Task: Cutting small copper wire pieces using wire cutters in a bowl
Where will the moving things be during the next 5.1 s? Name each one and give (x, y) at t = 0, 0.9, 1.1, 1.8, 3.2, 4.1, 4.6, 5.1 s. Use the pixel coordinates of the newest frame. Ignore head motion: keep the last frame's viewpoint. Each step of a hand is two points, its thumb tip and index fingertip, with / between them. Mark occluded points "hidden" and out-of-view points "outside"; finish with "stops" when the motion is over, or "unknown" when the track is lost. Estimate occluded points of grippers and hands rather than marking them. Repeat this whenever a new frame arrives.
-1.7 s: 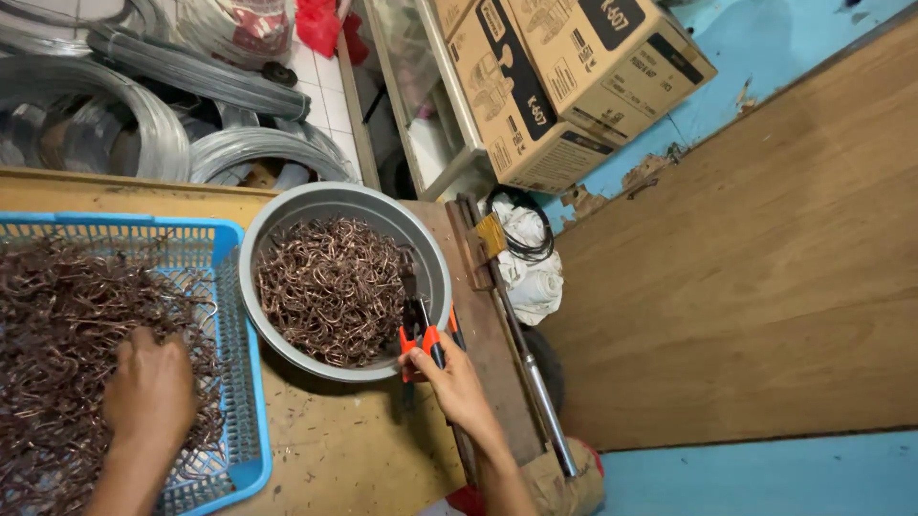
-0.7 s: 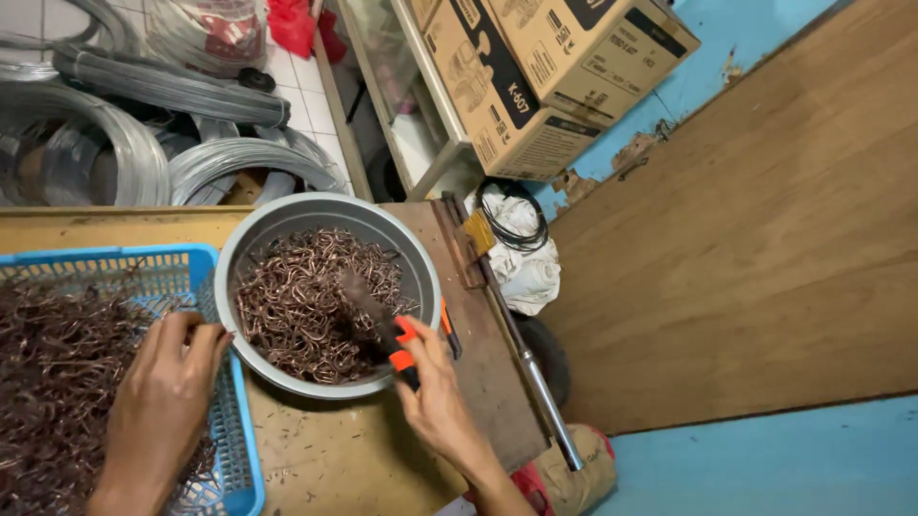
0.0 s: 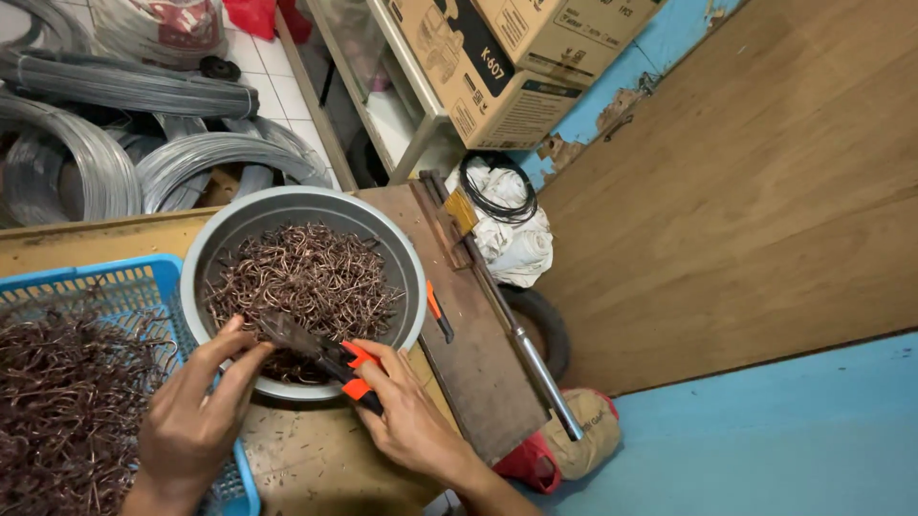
orange and black wire cutters: (334, 360) (343, 350) (344, 339) (337, 306) (359, 284) (389, 389) (390, 344) (359, 330)
left hand: (251, 361)/(263, 342) (283, 347)/(269, 327) (274, 346)/(242, 337) (234, 337)/(247, 315) (248, 326)/(258, 312) (277, 357)/(270, 346) (253, 401)/(245, 383) (214, 415)/(197, 396)
right hand: (363, 408)/(347, 368) (394, 400)/(379, 367) (384, 381)/(386, 310) (396, 344)/(386, 287) (352, 303)/(353, 307) (408, 422)/(422, 385) (396, 370)/(414, 373) (372, 358)/(361, 376)

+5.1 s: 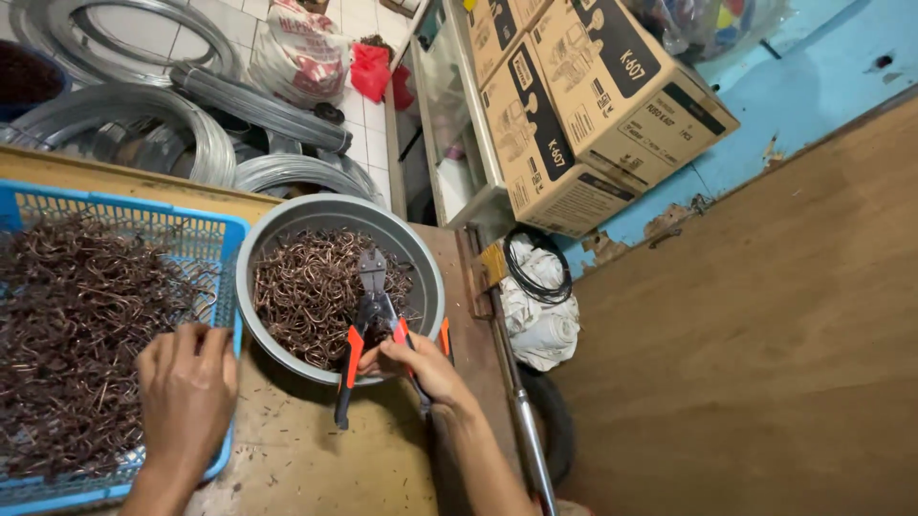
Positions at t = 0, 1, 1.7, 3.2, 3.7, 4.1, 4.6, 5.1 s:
small bent copper wire piece: hidden hidden (266, 341) (318, 301) (319, 312) stops
left hand: (230, 354)/(224, 332) (205, 342)/(206, 335) (252, 333)/(255, 322) (312, 300)/(321, 304) (316, 308)/(322, 313) stops
right hand: (381, 346)/(365, 361) (368, 343)/(356, 355) (373, 341)/(382, 350) (411, 368)/(398, 335) (411, 369)/(395, 331) (415, 358)/(392, 325) (403, 355)/(421, 293) (413, 332)/(416, 290)

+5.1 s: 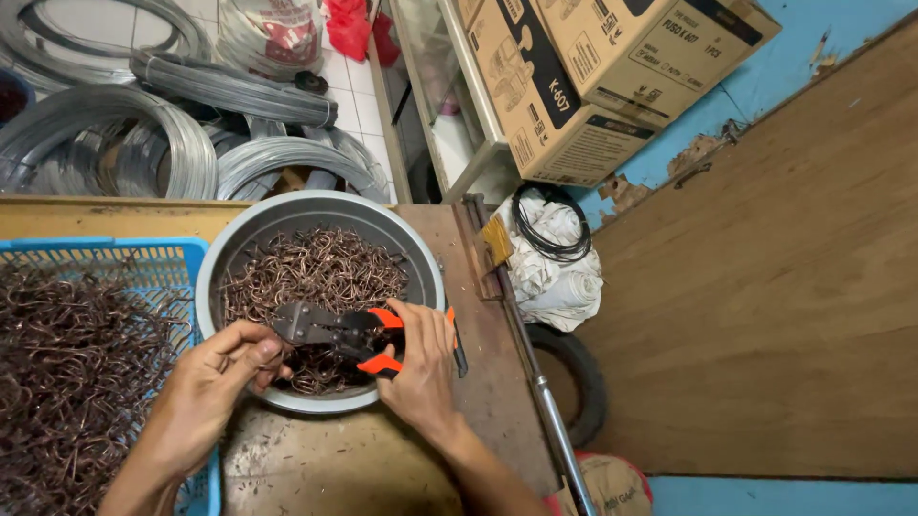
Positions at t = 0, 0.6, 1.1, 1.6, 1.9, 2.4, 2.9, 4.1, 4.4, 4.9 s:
orange and black wire cutters: (356, 334) (359, 329) (358, 313) (357, 308) (355, 309) (398, 320) (400, 311) (358, 335) (345, 344) (360, 338)
left hand: (272, 347)/(284, 348) (274, 347)/(290, 346) (286, 343)/(270, 326) (271, 338)/(262, 320) (275, 338)/(266, 319) (288, 341)/(279, 329) (280, 345)/(274, 335) (172, 415)/(160, 402) (154, 407)/(153, 397) (144, 408)/(149, 396)
right hand: (395, 353)/(391, 305) (397, 340)/(387, 300) (393, 317)/(388, 296) (394, 323)/(383, 305) (393, 330)/(390, 301) (384, 347)/(415, 360) (390, 353)/(391, 367) (352, 376)/(355, 384) (349, 385)/(352, 383) (355, 375)/(347, 365)

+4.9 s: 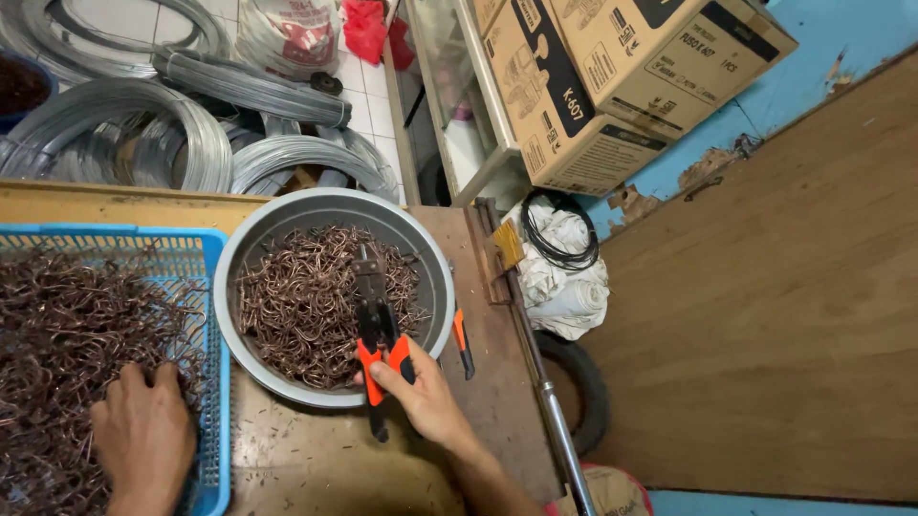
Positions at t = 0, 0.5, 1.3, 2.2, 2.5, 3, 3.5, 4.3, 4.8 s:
orange and black wire cutters: (379, 330) (375, 330) (379, 332) (386, 337) (389, 336) (385, 346) (368, 354) (369, 344) (372, 329)
small bent copper wire piece: hidden hidden (209, 316) (284, 333) (285, 331) (266, 320) (295, 314) (302, 316) (303, 319)
left hand: (163, 391)/(167, 379) (165, 374)/(158, 377) (182, 333)/(199, 314) (277, 351)/(281, 324) (277, 333)/(283, 330) (263, 332)/(259, 319) (289, 330)/(287, 317) (303, 336)/(297, 313) (308, 335)/(295, 320)
right hand: (372, 365)/(364, 356) (373, 365)/(361, 352) (377, 366)/(371, 361) (384, 370)/(385, 371) (386, 369)/(386, 370) (387, 373)/(401, 368) (388, 388)/(384, 363) (386, 374)/(398, 335) (415, 362)/(407, 311)

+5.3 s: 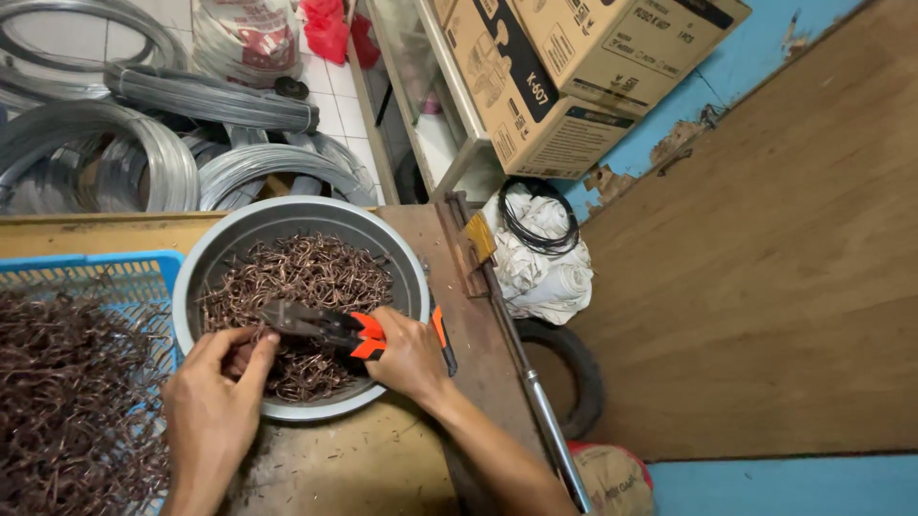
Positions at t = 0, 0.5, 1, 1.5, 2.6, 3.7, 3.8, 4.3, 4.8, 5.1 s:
orange and black wire cutters: (340, 330) (369, 322) (347, 331) (344, 331) (341, 334) (357, 353) (355, 353) (349, 359) stops
small bent copper wire piece: hidden hidden hidden hidden hidden (255, 350) (258, 352) (274, 356) stops
left hand: (268, 342)/(260, 338) (301, 346)/(284, 335) (178, 408)/(167, 390) (169, 445)/(168, 411) (141, 450)/(131, 435) (246, 370)/(238, 351) (251, 368)/(249, 349) (269, 374)/(272, 356) stops
right hand: (365, 345)/(371, 336) (383, 342)/(393, 340) (375, 364)/(374, 342) (372, 360)/(373, 342) (382, 363)/(374, 345) (401, 376)/(377, 353) (405, 377)/(377, 354) (391, 378)/(372, 358) (383, 391)/(368, 360) (369, 387)/(360, 348)

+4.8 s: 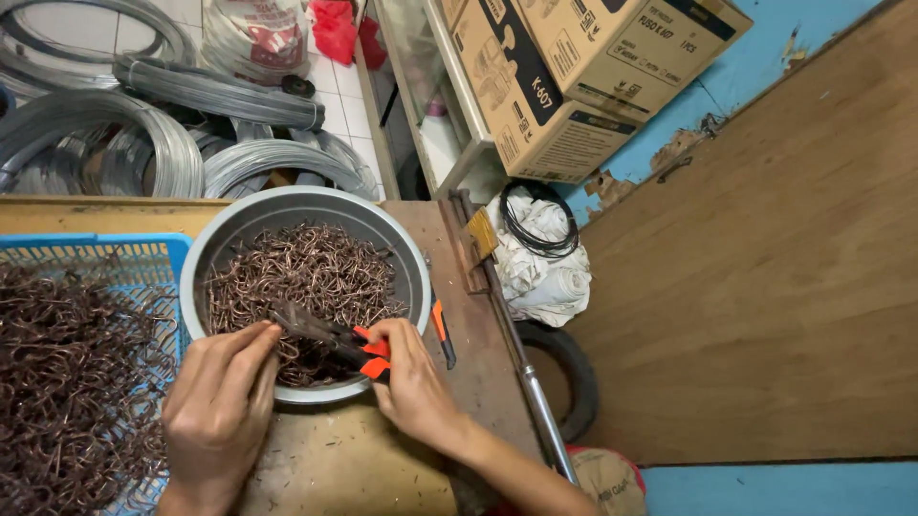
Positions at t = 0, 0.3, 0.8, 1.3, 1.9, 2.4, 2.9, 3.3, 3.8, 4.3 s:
orange and black wire cutters: (349, 345) (345, 344) (348, 338) (340, 323) (380, 304) (376, 308) (374, 306) stops
small bent copper wire piece: hidden hidden hidden hidden hidden hidden hidden (111, 259) (145, 291) (208, 278)
left hand: (273, 342)/(275, 325) (277, 344)/(278, 328) (283, 340)/(285, 323) (271, 321)/(272, 306) (289, 322)/(273, 292) (108, 326)/(95, 316) (112, 278)/(86, 275) (120, 272)/(112, 269) (125, 278)/(106, 270) (190, 304)/(183, 268)
right hand: (383, 375)/(370, 342) (370, 371)/(363, 331) (365, 363)/(360, 330) (366, 343)/(371, 340) (371, 318)/(388, 323) (366, 321)/(388, 328) (365, 317)/(387, 328) (365, 319)/(386, 325) (360, 321)/(381, 324) (366, 328)/(382, 326)

